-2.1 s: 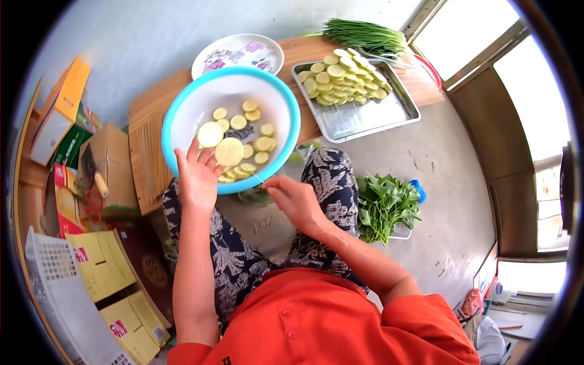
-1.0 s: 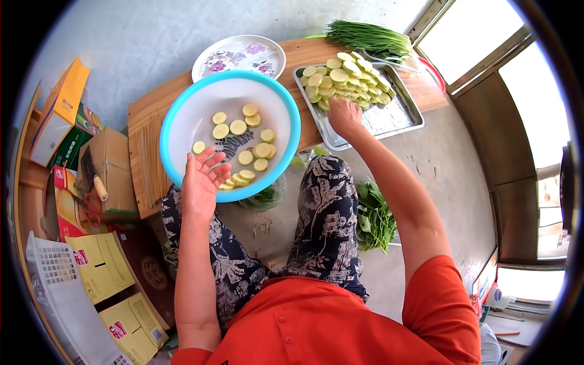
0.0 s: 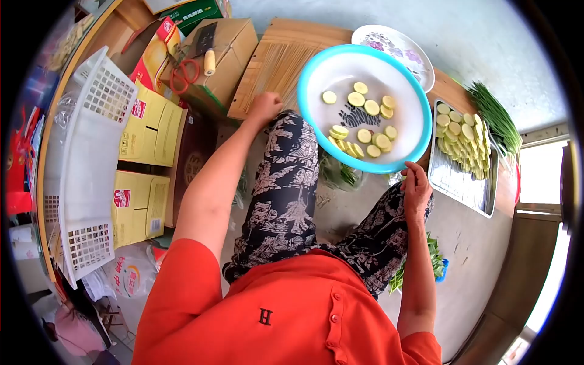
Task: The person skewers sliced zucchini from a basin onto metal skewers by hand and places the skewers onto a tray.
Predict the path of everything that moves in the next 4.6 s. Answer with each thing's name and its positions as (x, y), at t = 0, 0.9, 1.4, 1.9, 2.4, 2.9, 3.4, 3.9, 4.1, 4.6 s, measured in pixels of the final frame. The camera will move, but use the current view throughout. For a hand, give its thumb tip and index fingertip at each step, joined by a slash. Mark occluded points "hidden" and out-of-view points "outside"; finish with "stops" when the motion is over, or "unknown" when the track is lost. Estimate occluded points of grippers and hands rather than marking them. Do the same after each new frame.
left hand: (283, 105)/(278, 104) (272, 90)/(270, 91) (281, 95)/(281, 92) (279, 95)/(281, 93) (271, 92)/(273, 93) (265, 90)/(268, 90) (275, 89)/(276, 90) (272, 87)/(267, 88) (269, 86)/(265, 87) (280, 90)/(275, 89)

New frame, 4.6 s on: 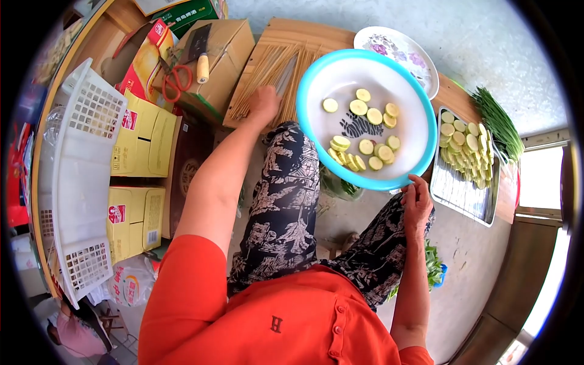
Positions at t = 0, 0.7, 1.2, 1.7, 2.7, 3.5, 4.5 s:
thin metal skewer: hidden hidden hidden hidden (280, 89) (438, 194) (429, 201)
left hand: (278, 97)/(273, 96) (264, 94)/(265, 99) (265, 104)/(264, 103) (271, 109)/(266, 110) (265, 106)/(267, 104) (382, 213)/(383, 209) (272, 161)/(274, 160)
right hand: (412, 186)/(410, 177) (415, 192)/(413, 185) (417, 197)/(416, 190) (411, 203)/(410, 196) (404, 209)/(402, 202) (449, 188)/(439, 185) (441, 192)/(431, 186)

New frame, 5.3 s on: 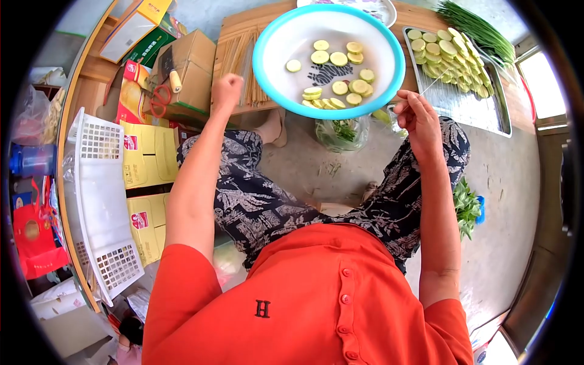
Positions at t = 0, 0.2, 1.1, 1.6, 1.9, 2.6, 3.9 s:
thin metal skewer: (403, 109) (404, 108) (404, 157) (383, 172) (377, 169) (369, 164) (362, 162)
round zucchini slice: (313, 90) (313, 90) (327, 59) (319, 59) (316, 60) (312, 60) (308, 59)
left hand: (245, 87)/(244, 88) (266, 54)/(266, 55) (325, 64)/(327, 60) (310, 57)/(320, 45) (305, 57)/(320, 46) (299, 59)/(317, 44) (296, 59)/(314, 40)
right hand: (411, 96)/(399, 94) (410, 95)/(396, 92) (399, 111)/(383, 105) (367, 133)/(349, 127) (361, 133)/(343, 127) (356, 136)/(336, 130) (351, 137)/(332, 131)

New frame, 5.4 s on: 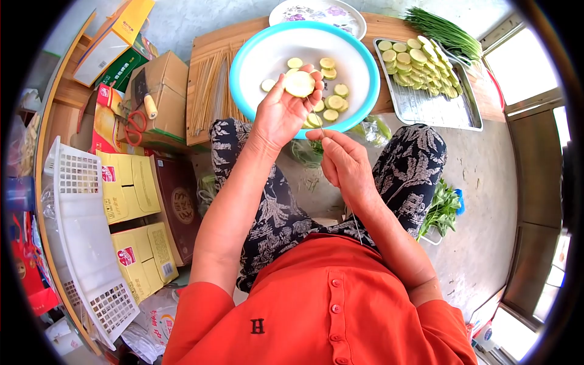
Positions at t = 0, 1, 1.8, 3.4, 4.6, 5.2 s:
thin metal skewer: (339, 170) (377, 155) hidden hidden (345, 166) (331, 158)
round zucchini slice: (299, 84) (366, 99) hidden hidden (323, 109) (309, 109)
round zucchini slice: (300, 107) (300, 107) (296, 100) (298, 76) (310, 80) (299, 82)
left hand: (284, 74)/(311, 68) (291, 67)/(303, 69) (314, 99)/(303, 92) (280, 67)/(302, 67) (290, 71)/(313, 70) (285, 74)/(312, 69)
right hand: (328, 139)/(309, 140) (369, 124)/(355, 122) unknown

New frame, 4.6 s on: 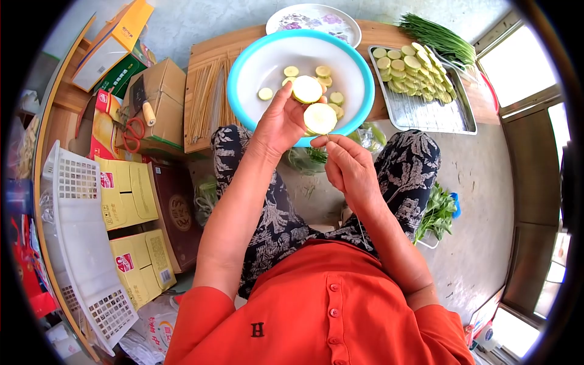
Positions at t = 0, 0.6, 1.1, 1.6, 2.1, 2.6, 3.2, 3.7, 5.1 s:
thin metal skewer: (341, 173) (327, 165) (323, 165) (324, 165) (320, 159) (352, 135) (422, 82) hidden hidden
round zucchini slice: (319, 118) (306, 117) (302, 118) (303, 119) (296, 115) (326, 89) (414, 61) (414, 59) hidden
round zucchini slice: (307, 89) (296, 91) (291, 95) (293, 96) (283, 92) (316, 70) (411, 48) (411, 48) hidden
left hand: (287, 80)/(310, 79) (283, 83)/(309, 79) (280, 89)/(304, 83) (283, 91)/(306, 84) (271, 89)/(295, 78) (267, 87)/(286, 82) (281, 89)/(298, 85) (268, 79)/(285, 76) (209, 131)/(210, 134)
right hand: (331, 144)/(314, 147) (320, 150)/(308, 150) (315, 148)/(304, 150) (316, 146)/(305, 149) (319, 154)/(313, 154) (359, 143)/(355, 140) (414, 76)/(414, 78) (411, 83)/(411, 79) (398, 104)/(393, 101)

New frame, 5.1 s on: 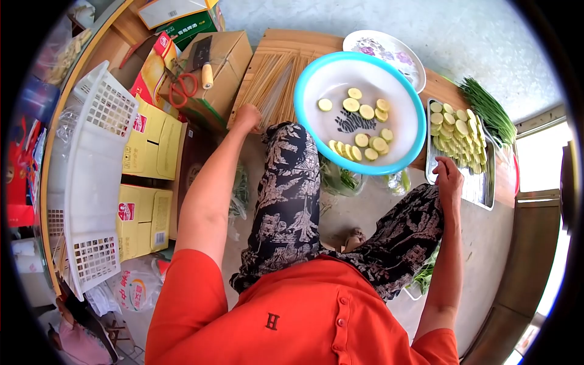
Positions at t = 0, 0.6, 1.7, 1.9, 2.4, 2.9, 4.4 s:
thin metal skewer: hidden (359, 129) (450, 155) (449, 156) (446, 157) (440, 161) (385, 217)
round zucchini slice: (382, 105) (382, 105) (382, 105) (383, 112) (379, 118) (373, 126) (373, 115)
round zucchini slice: (381, 114) (381, 114) (381, 114) (382, 119) (376, 124) (369, 130) hidden
left hand: (259, 117)/(259, 120) (333, 120)/(332, 122) (389, 117)/(394, 108) (384, 121)/(387, 114) (375, 150)/(386, 147) (378, 123)/(380, 124) (366, 106)/(379, 106)
right hand: (441, 163)/(437, 159) (426, 153)/(419, 146) (442, 154)/(431, 145) (442, 154)/(431, 146) (440, 156)/(430, 148) (438, 159)/(429, 151) (384, 188)/(369, 177)

